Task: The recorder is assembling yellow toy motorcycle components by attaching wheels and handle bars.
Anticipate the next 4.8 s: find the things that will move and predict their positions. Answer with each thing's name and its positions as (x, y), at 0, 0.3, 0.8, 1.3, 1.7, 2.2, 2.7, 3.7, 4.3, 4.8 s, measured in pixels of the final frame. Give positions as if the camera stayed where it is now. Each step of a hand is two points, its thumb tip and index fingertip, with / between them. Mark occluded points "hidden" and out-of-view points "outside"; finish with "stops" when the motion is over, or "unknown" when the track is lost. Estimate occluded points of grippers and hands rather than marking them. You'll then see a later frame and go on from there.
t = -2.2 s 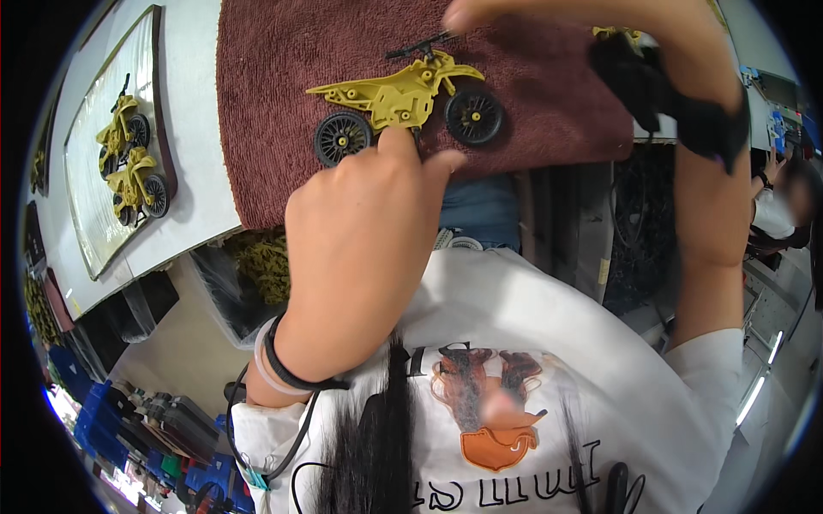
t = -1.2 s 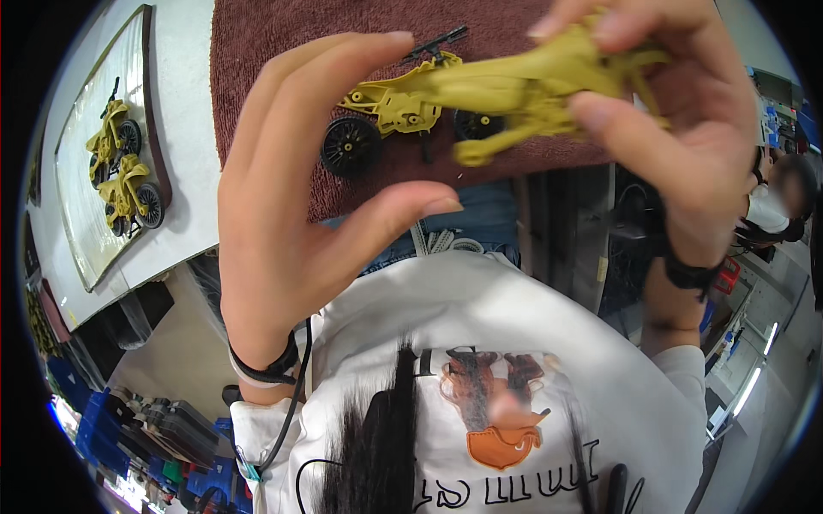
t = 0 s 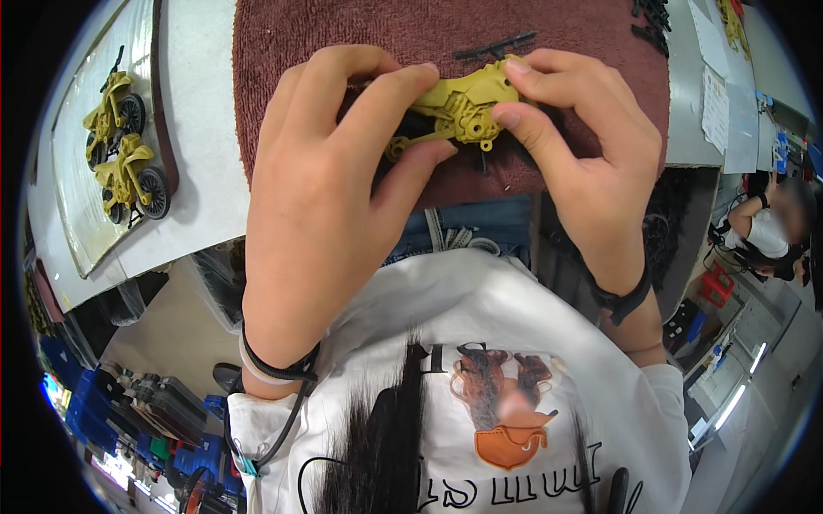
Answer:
yellow toy motorcycle with wheels and handlebar: (463, 103) (466, 109) (490, 121) (506, 166) (517, 173) (503, 130) hidden (108, 56) stops
yellow motorcycle body half shell: (463, 103) (463, 111) (485, 131) (491, 177) (500, 180) (494, 138) hidden (107, 54) stops
left hand: (411, 147)/(424, 77) (410, 154)/(422, 84) (438, 162)/(414, 104) (485, 218)/(444, 106) (483, 209)/(452, 114) (438, 167)/outside unknown
right hand: (512, 109)/(519, 76) (509, 111)/(525, 83) (530, 154)/(581, 29) (537, 240)/(568, 119) (554, 245)/(580, 122) (550, 170)/(572, 76) (635, 140)/(628, 65) outside unknown

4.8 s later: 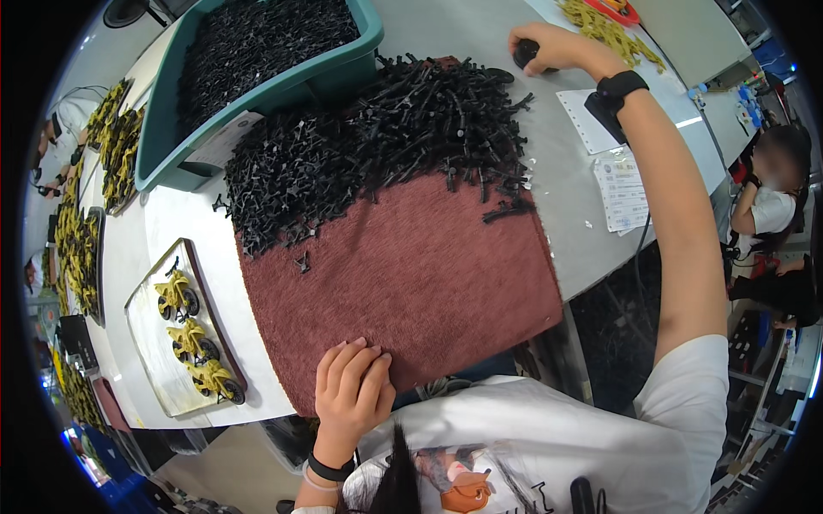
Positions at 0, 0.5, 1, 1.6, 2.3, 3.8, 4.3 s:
small black toy wheels: (525, 53) (539, 65) (367, 416) hidden hidden hidden hidden
plastic-lined bin of yellow parts: (271, 453) (271, 453) (286, 460) (311, 414) (304, 420) (317, 412) (317, 412)
left hand: (376, 372)/(383, 359) (389, 374)/(390, 359) (313, 416)/(310, 408) (409, 413)/(393, 409) (386, 419)/(386, 415) (343, 398)/(326, 408) (296, 391)/(291, 403)
right hand: (533, 73)/(515, 51) (569, 62)/(537, 25) (482, 478)/(430, 452) (372, 443)/(355, 431) (380, 415)/(367, 405) (305, 389)/(293, 372) (319, 392)/(313, 383)

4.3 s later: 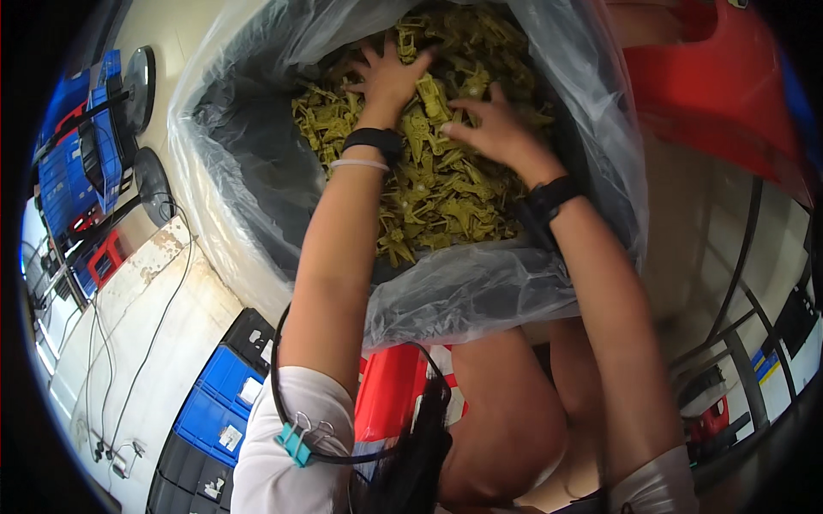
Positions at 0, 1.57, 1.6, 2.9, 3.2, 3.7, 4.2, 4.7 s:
bunch of yellow plastic body shells: hidden hidden hidden (482, 196) (490, 206) (479, 199) (487, 202) (466, 182)
left hand: (435, 57)/(387, 34) (466, 147)/(438, 111) (464, 142)/(435, 107) (462, 160)/(451, 140) (468, 172)/(450, 159) (437, 136)/(453, 136) (451, 131)/(467, 123) (463, 113)/(472, 97)
right hand: (452, 128)/(464, 102) (517, 121)/(517, 101) (526, 119)/(526, 104) (491, 154)/(508, 145) (497, 166)/(508, 173) (494, 166)/(496, 154) (507, 133)/(505, 129) (501, 131)/(504, 105)

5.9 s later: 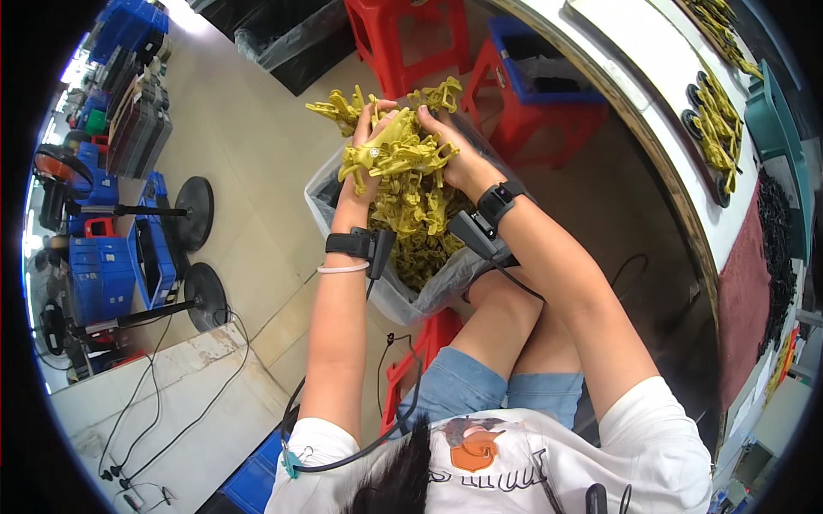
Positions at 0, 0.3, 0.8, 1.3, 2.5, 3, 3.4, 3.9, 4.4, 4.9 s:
bunch of yellow plastic body shells: (399, 157) (397, 157) (375, 147) outside (772, 168) (773, 159) stops
left hand: (391, 114)/(396, 108) (395, 113)/(398, 106) (374, 89)/(375, 81) outside (772, 161)/(768, 154) (779, 86)/(777, 86) (383, 21)/(391, 23) (398, 295)/(399, 295) (409, 216)/(380, 212) (419, 251)/(396, 244)
right hand: (422, 108)/(423, 104) (426, 105)/(424, 103) (415, 81)/(409, 95) outside (783, 198)/(782, 189) (777, 232)/(778, 221) (788, 239)/(785, 225) (519, 231)/(487, 201) (427, 177)/(437, 154) (440, 221)/(437, 198)

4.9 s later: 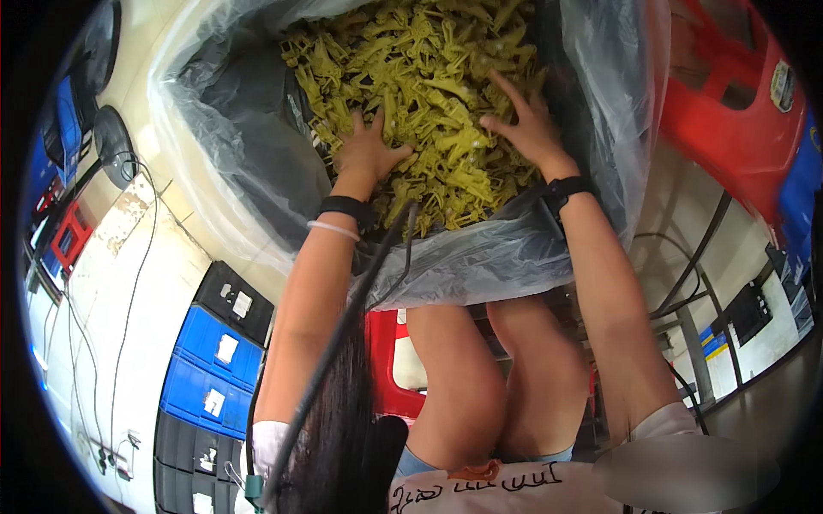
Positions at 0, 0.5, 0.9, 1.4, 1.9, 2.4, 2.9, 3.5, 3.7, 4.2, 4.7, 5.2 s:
bunch of yellow plastic body shells: hidden hidden (448, 157) (450, 161) (465, 162) (488, 151) (514, 148) hidden hidden hidden hidden (760, 443)
left hand: (412, 148)/(377, 111) (428, 172)/(385, 148) (424, 151)/(394, 134) (441, 146)/(399, 140) (452, 129)/(418, 116) (474, 113)/(439, 88) (539, 139)/(456, 54) unknown
right hand: (475, 127)/(489, 76) (458, 141)/(466, 117) (466, 137)/(495, 92) (462, 136)/(491, 103) (474, 120)/(483, 100) (495, 104)/(490, 77) (580, 122)/(565, 53) unknown

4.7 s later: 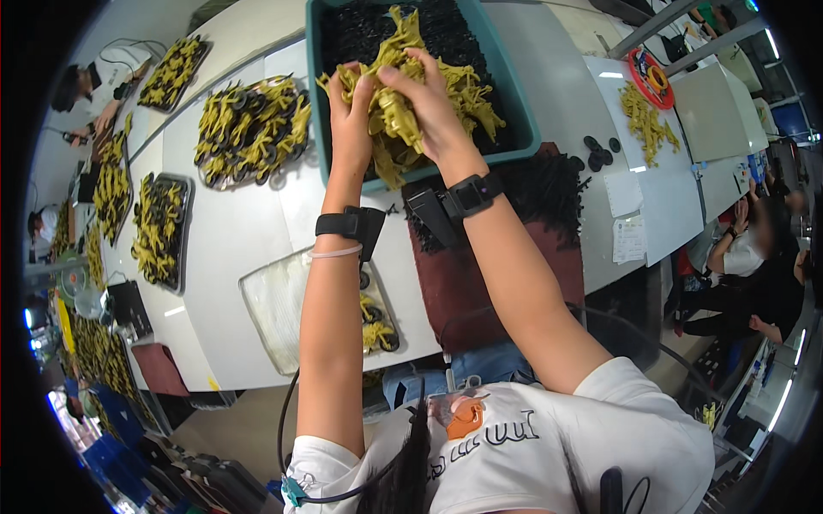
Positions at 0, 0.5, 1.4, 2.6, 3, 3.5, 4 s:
bunch of yellow plastic body shells: (392, 100) (407, 107) (381, 128) stops
left hand: (363, 77)/(361, 67) (385, 101)/(359, 94) (243, 328)/(232, 314) (399, 352)/(386, 365) (394, 349)/(385, 361) (390, 351)/(381, 358) (376, 354)/(379, 350)
right hand: (385, 71)/(406, 51) (440, 88)/(464, 63) (426, 133)/(419, 105) (380, 333)/(373, 309) (387, 336)/(384, 313) (388, 343)/(385, 320) (374, 354)/(385, 342)

